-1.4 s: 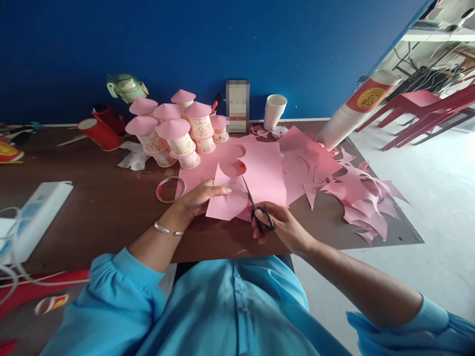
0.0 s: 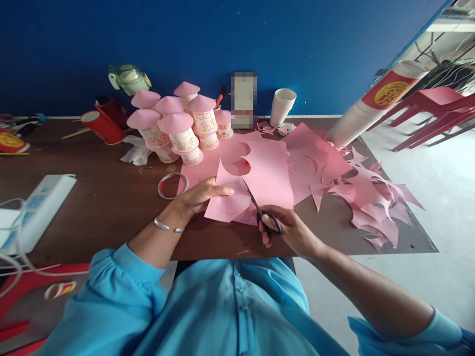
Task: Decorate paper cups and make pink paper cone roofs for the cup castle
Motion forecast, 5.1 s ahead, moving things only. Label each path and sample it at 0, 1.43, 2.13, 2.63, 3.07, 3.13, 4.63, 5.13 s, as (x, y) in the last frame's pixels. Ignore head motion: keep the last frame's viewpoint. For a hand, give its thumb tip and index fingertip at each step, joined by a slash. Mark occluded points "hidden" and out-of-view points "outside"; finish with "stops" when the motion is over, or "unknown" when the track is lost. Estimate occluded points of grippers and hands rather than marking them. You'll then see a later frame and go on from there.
pink paper circle cutout: (230, 197) (229, 201) (228, 202) (228, 202) (228, 203) (228, 203) (226, 205) (226, 206)
left hand: (238, 191)/(239, 193) (237, 196)/(238, 191) (238, 197)/(230, 198) (236, 197)/(229, 199) unknown
right hand: (260, 214)/(257, 222) (259, 218)/(258, 222) (259, 217)/(261, 227) (262, 220)/(263, 227) (263, 219)/(266, 230) (263, 219)/(266, 229) (270, 221)/(263, 226) (271, 219)/(264, 225)

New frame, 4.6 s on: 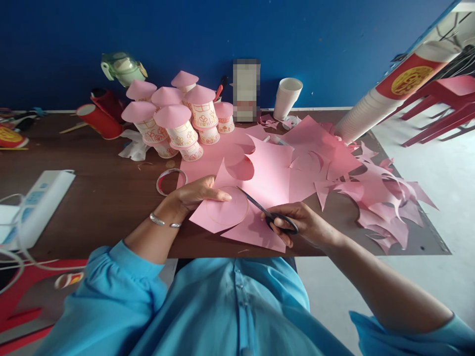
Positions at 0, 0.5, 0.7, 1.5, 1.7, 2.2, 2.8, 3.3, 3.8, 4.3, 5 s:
black-handled scissors: (267, 214) (269, 213) (269, 212) (268, 198) (264, 199) (259, 202) (255, 195) stops
pink paper circle cutout: (226, 204) (225, 204) (225, 204) (235, 170) (233, 168) (227, 172) (227, 177) stops
large pink paper sheet with curved cutouts: (269, 183) (271, 183) (271, 183) (281, 176) (280, 176) (273, 175) stops
left hand: (237, 199)/(220, 201) (238, 201)/(218, 199) (237, 202)/(217, 199) (225, 170)/(229, 166) (242, 184)/(242, 174) (239, 177)/(234, 192) (246, 184)/(238, 198) stops
right hand: (272, 221)/(264, 225) (273, 218)/(265, 224) (271, 218)/(265, 224) (270, 201)/(261, 203) (265, 201)/(256, 203) (257, 205)/(251, 205) (249, 198)/(249, 197) stops

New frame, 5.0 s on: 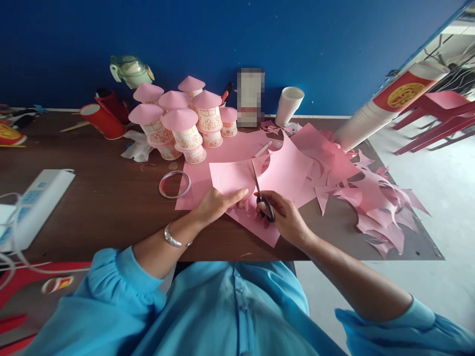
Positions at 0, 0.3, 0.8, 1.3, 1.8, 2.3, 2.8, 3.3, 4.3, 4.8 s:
left hand: (250, 190)/(244, 203) (249, 190)/(242, 204) (248, 191)/(242, 206) (247, 190)/(241, 204) (246, 190)/(241, 198) (245, 189)/(241, 196) (244, 187)/(238, 196) (244, 187)/(236, 197) (242, 185)/(228, 195) (244, 179)/(227, 189)
right hand: (257, 202)/(253, 197) (257, 201)/(254, 198) (259, 201)/(254, 199) (260, 202)/(254, 199) (261, 201)/(255, 201) (262, 202)/(255, 202) (264, 202)/(256, 203) (266, 202)/(257, 203) (268, 203)/(259, 205) (267, 205)/(258, 207)

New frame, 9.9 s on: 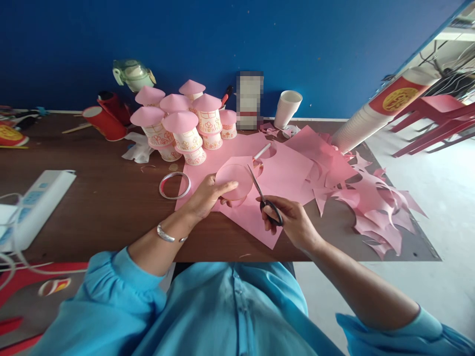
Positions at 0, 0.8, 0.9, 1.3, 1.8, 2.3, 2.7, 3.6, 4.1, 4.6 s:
left hand: (242, 183)/(230, 196) (240, 182)/(230, 191) (240, 182)/(230, 190) (238, 180)/(230, 186) (236, 176)/(229, 184) (237, 179)/(231, 186) (240, 181)/(230, 190) (237, 180)/(232, 186) (235, 178)/(230, 183) (236, 176)/(230, 182)

